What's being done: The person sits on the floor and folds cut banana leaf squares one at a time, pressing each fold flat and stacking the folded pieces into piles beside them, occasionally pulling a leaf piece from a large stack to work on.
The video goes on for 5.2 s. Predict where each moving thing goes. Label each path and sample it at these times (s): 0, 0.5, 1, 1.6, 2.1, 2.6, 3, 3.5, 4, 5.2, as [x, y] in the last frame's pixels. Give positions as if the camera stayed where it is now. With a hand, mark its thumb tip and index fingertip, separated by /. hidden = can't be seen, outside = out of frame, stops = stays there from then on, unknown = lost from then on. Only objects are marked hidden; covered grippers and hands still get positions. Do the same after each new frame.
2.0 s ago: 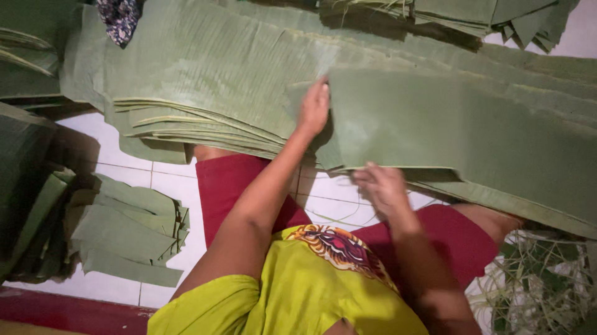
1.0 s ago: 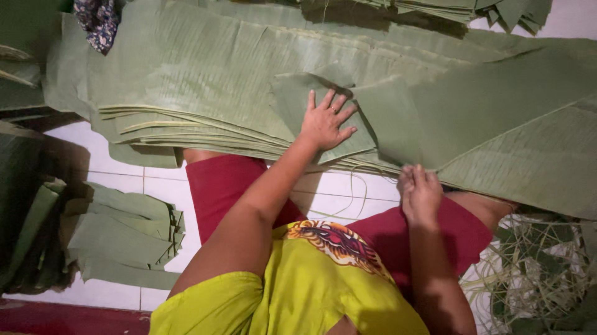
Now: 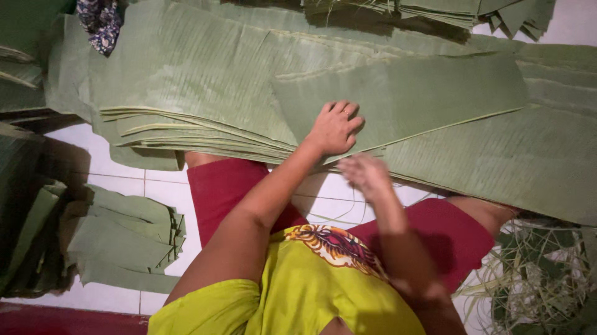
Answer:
long banana leaf worked into squares: [410, 98] [420, 110] [419, 126] [369, 102] [380, 126] [369, 119] [330, 108] [326, 106] [328, 111] [328, 111]
left hand: [354, 135]/[361, 122] [357, 134]/[358, 113] [346, 109]/[349, 99] [354, 134]/[363, 119] [355, 131]/[359, 108] [314, 72]/[326, 69] [355, 131]/[363, 119] [356, 135]/[364, 117] [358, 133]/[360, 107] [351, 123]/[352, 106]
right hand: [359, 157]/[355, 158] [405, 156]/[403, 158] [405, 175]/[405, 178] [375, 147]/[369, 149] [407, 165]/[404, 166] [376, 165]/[375, 163] [353, 151]/[349, 153] [384, 120]/[385, 120] [338, 190]/[334, 182] [590, 194]/outside

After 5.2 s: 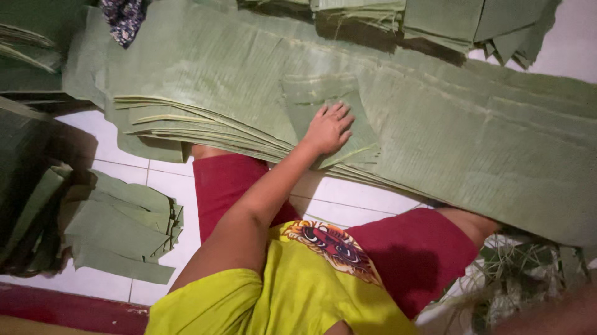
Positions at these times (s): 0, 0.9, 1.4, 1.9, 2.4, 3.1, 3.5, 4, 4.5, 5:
long banana leaf worked into squares: [331, 119] [356, 128] [379, 146] [373, 114] [344, 117] outside outside outside stops
tapered banana leaf offcut: hidden hidden hidden hidden [398, 123] [383, 135] [383, 135] [377, 149] [534, 31] [508, 29]
left hand: [351, 132]/[352, 116] [316, 135]/[303, 130] [333, 153]/[338, 138] [327, 127]/[323, 115] [302, 119]/[297, 106] outside outside [319, 116]/[331, 101] [326, 174]/[333, 159] [327, 176]/[333, 165]
right hand: [568, 216]/[591, 213] [381, 157]/[382, 153] [381, 167]/[384, 159] [386, 151]/[392, 158] [371, 148]/[373, 144] [378, 170]/[388, 155] [380, 171]/[401, 160] [410, 168]/[411, 162] [540, 61]/[547, 58] [518, 35]/[547, 18]

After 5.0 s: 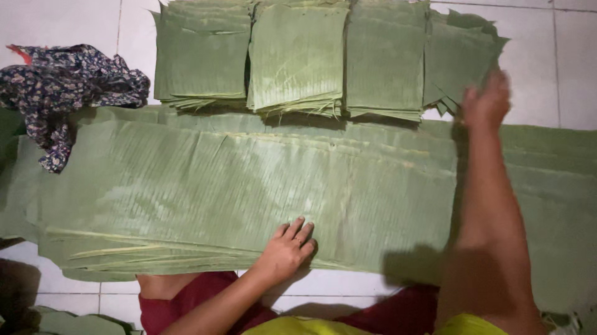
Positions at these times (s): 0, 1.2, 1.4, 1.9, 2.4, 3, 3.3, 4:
long pale banana leaf worked into squares: [322, 200] [336, 203] [345, 198] [437, 205] [432, 194] [434, 198] [460, 225] [420, 211]
left hand: [306, 253]/[311, 241] [315, 232]/[317, 220] [312, 245]/[323, 210] [317, 246]/[321, 217] [343, 230]/[341, 223] [331, 224]/[336, 215] [337, 221]/[342, 209] [326, 204]/[329, 181]
right hand: [470, 84]/[492, 66] [445, 243]/[440, 247] [547, 238]/[540, 239] [566, 213]/[577, 209] [368, 220]/[365, 220] [353, 228]/[350, 236] [453, 271]/[440, 274] [293, 248]/[291, 255]

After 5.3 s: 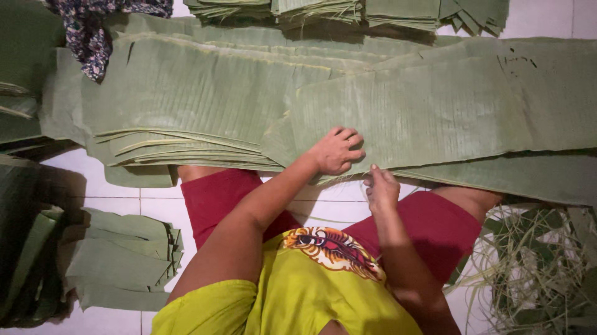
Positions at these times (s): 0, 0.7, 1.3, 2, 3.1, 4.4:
long pale banana leaf worked into squares: [443, 112] [466, 119] [437, 121] [438, 120] [431, 130] [475, 134]
left hand: [348, 164]/[361, 154] [335, 83]/[325, 65] [343, 136]/[353, 116] [346, 156]/[357, 147] [345, 143]/[359, 125] [349, 161]/[359, 135]
right hand: [375, 165]/[372, 171] [360, 189]/[357, 191] [321, 212]/[329, 217] [379, 162]/[380, 171] [298, 180]/[296, 186] [476, 167]/[479, 170]

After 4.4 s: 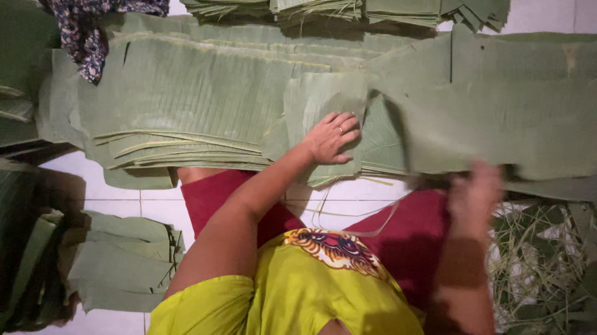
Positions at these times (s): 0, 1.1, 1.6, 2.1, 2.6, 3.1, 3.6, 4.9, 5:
long pale banana leaf worked into squares: [476, 130] [398, 87] [400, 95] [394, 91] [423, 114] [385, 105] [386, 110] [408, 144] [412, 148]
left hand: [350, 159]/[359, 133] [338, 134]/[345, 111] [337, 135]/[344, 113] [346, 152]/[355, 141] [339, 133]/[346, 99] [339, 129]/[344, 105] [337, 129]/[342, 106] [354, 125]/[354, 101] [351, 130]/[355, 102]
right hand: [478, 164]/[480, 167] [313, 188]/[308, 193] [414, 238]/[418, 239] [376, 147]/[373, 154] [434, 203]/[432, 208] [311, 196]/[313, 205] [413, 220]/[412, 218] [431, 223]/[428, 225] [451, 221]/[445, 219]

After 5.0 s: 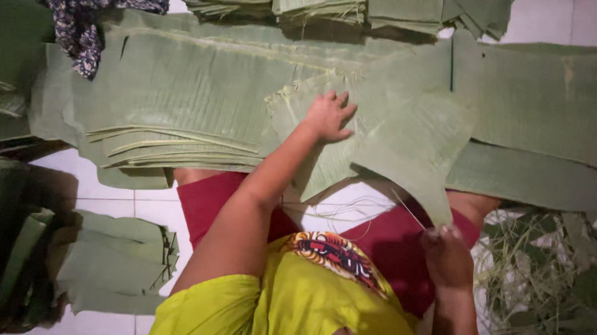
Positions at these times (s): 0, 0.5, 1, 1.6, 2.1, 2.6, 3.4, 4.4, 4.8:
long pale banana leaf worked into squares: [410, 154] [421, 149] [377, 143] [337, 125] [335, 124] [332, 122] [318, 129] [328, 133] [338, 116]
left hand: [350, 134]/[354, 106] [337, 80]/[335, 75] [331, 80]/[325, 66] [336, 133]/[344, 112] [340, 147]/[350, 134] [343, 152]/[350, 140] [312, 139]/[303, 127] [306, 152]/[306, 147] [306, 155]/[305, 144]
right hand: [447, 227]/[441, 225] [450, 222]/[447, 221] [341, 209]/[339, 213] [355, 238]/[356, 239] [414, 168]/[418, 160] [365, 142]/[373, 137] [430, 151]/[441, 136] [361, 139]/[377, 125] [359, 146]/[375, 129]

